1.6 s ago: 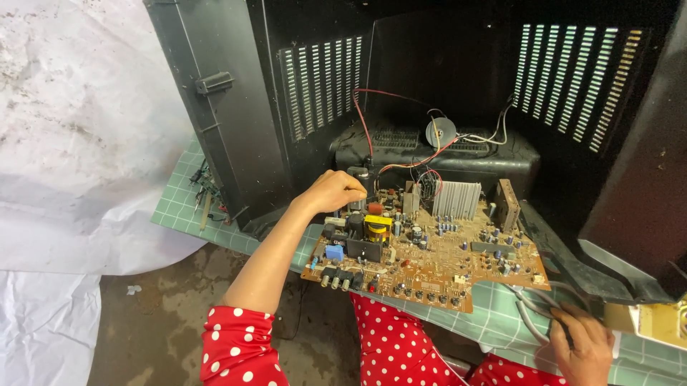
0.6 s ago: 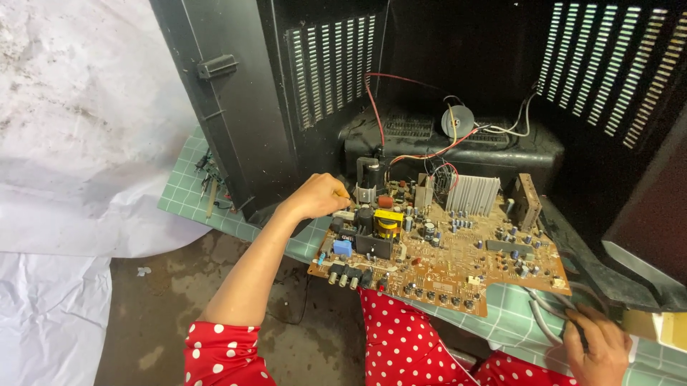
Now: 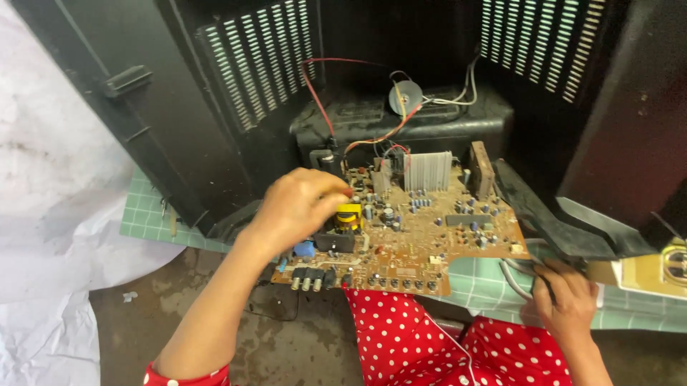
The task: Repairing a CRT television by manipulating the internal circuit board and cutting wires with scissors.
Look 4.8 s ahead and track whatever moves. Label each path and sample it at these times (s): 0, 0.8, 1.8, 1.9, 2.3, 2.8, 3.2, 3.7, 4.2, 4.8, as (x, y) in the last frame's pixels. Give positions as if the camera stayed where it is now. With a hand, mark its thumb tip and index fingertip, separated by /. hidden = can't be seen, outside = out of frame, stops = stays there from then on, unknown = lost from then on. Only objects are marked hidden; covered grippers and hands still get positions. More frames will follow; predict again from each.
brown TV circuit board: (399, 223) (399, 223) (406, 233) (407, 231) (408, 235) (407, 234) (410, 237) (401, 235) stops
left hand: (338, 198)/(339, 191) (382, 222)/(386, 211) (386, 216)/(382, 213) (385, 216)/(382, 213) (388, 233)/(391, 226) (390, 230)/(390, 228) (405, 255)/(392, 224) (401, 301)/(397, 287) stops
right hand: (542, 279)/(540, 268) (519, 280)/(521, 269) (445, 243)/(446, 230) (445, 243)/(447, 230) (447, 243)/(449, 231) (445, 241)/(447, 231) (448, 242)/(449, 232) (465, 227)/(460, 215) (441, 226)/(445, 217) (434, 218)/(437, 209)

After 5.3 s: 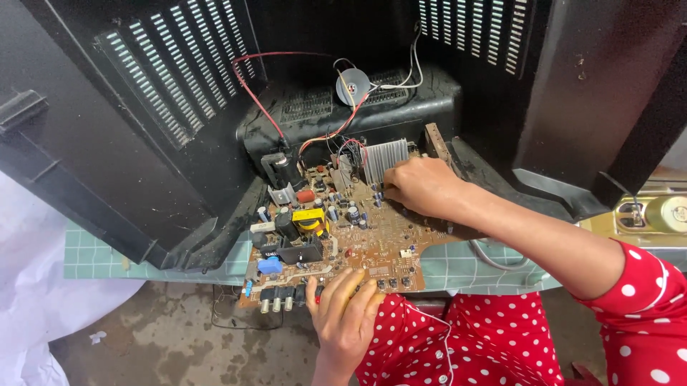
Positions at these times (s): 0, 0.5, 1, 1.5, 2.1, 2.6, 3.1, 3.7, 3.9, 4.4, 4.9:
left hand: (379, 294)/(374, 285) (380, 294)/(375, 285) (381, 294)/(376, 285) (375, 299)/(370, 290) (374, 299)/(369, 291) (375, 298)/(370, 290) (374, 300)/(369, 292) (365, 308)/(359, 300) (362, 302)/(356, 296) (367, 289)/(363, 283) (368, 287)/(364, 281)
right hand: (392, 194)/(398, 188) (404, 192)/(399, 189) (466, 187)/(463, 181) (465, 191)/(471, 187) (468, 179)/(460, 175) (463, 167)/(463, 165) (482, 156)/(471, 145) (481, 175)/(469, 167) (480, 174)/(476, 166) (476, 178)/(479, 178) (472, 180)/(473, 178)

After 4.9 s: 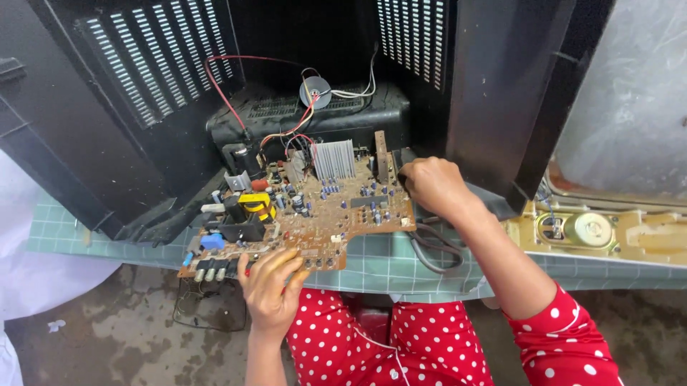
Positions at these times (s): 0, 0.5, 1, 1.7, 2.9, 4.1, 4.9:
brown TV circuit board: (316, 212) (316, 211) (317, 211) (307, 225) (307, 218) (306, 213) (314, 212)
left hand: (306, 270)/(301, 263) (305, 270)/(300, 263) (309, 273)/(304, 266) (299, 292)/(297, 281) (298, 275)/(299, 269) (297, 271)/(297, 262) (312, 268)/(308, 259)
right hand: (413, 183)/(415, 181) (409, 184)/(404, 176) (412, 176)/(411, 172) (436, 184)/(437, 179) stops

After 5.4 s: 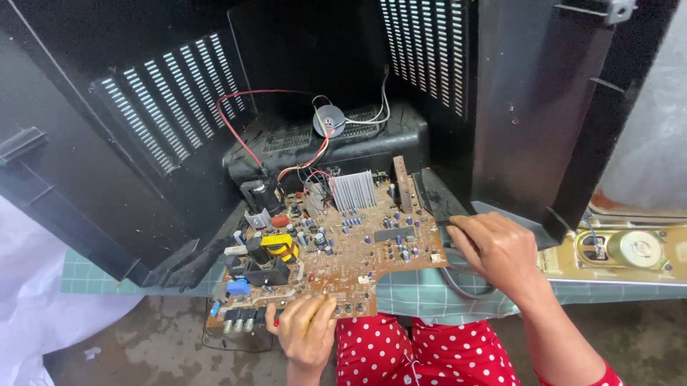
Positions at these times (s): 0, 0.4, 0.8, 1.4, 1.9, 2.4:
left hand: (336, 307)/(335, 299) (334, 305)/(336, 302) (337, 304)/(339, 304) (346, 310)/(340, 302) (293, 317)/(277, 310) (285, 283)/(281, 266)
right hand: (458, 227)/(457, 219) (395, 210)/(392, 200) (330, 199)/(332, 166) (340, 213)/(348, 213) (357, 241)/(352, 225) (358, 239)/(358, 227)

